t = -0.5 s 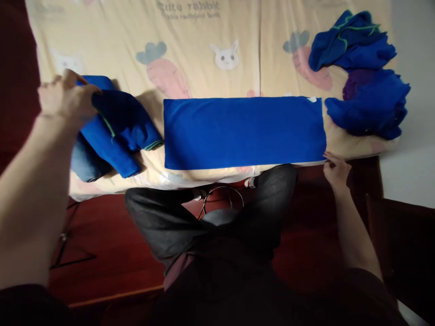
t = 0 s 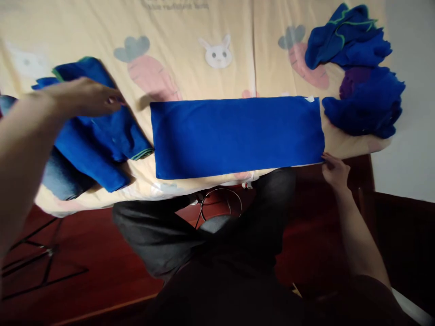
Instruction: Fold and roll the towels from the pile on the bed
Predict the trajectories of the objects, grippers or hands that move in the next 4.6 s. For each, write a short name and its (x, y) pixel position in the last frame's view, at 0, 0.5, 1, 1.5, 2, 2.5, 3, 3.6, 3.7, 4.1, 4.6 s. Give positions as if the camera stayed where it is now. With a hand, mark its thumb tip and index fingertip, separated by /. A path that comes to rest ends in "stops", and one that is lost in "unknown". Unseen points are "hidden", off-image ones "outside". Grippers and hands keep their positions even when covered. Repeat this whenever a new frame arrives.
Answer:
blue towel with white tag: (239, 136) (239, 136) (239, 136) (239, 136) (239, 136) (238, 134) (229, 123) stops
blue towel with green trim: (109, 116) (106, 106) stops
left hand: (115, 109)/(118, 103) (146, 125)/(138, 107) (147, 148)/(147, 141) (167, 183)/(168, 175) (148, 125)/(146, 119) (148, 101)/(138, 100) (158, 93)/(143, 86) (165, 106)/(145, 92) (167, 103)/(146, 88) (219, 130)/(210, 113) (179, 148)/(169, 137)
right hand: (324, 163)/(318, 156) (312, 165)/(306, 153) (310, 166)/(304, 153) (311, 164)/(304, 156) (315, 114)/(319, 110) (308, 93)/(314, 94) (291, 76)/(298, 64) (290, 91)/(293, 83) (290, 87)/(292, 78) (237, 126)/(236, 111) (296, 126)/(301, 112)

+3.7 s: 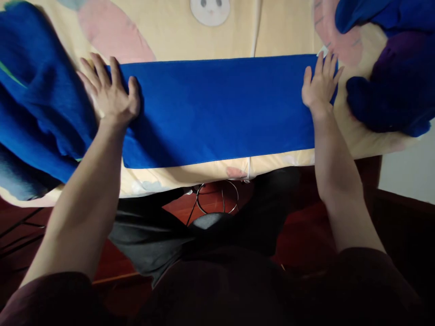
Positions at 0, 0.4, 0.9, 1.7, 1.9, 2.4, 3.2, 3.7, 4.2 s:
left hand: (141, 79)/(114, 56) (210, 120)/(200, 96) (157, 144)/(149, 127) (150, 174)/(143, 154) (148, 174)/(154, 163) (140, 186)/(149, 178) (129, 94)/(113, 69) (163, 191)/(148, 173) (167, 195)/(149, 176)
right hand: (309, 61)/(314, 47) (234, 116)/(234, 94) (309, 117)/(318, 98) (308, 149)/(311, 131) (318, 153)/(311, 141) (332, 161)/(319, 154) (317, 84)/(330, 69) (279, 167)/(285, 154) (225, 184)/(225, 171)

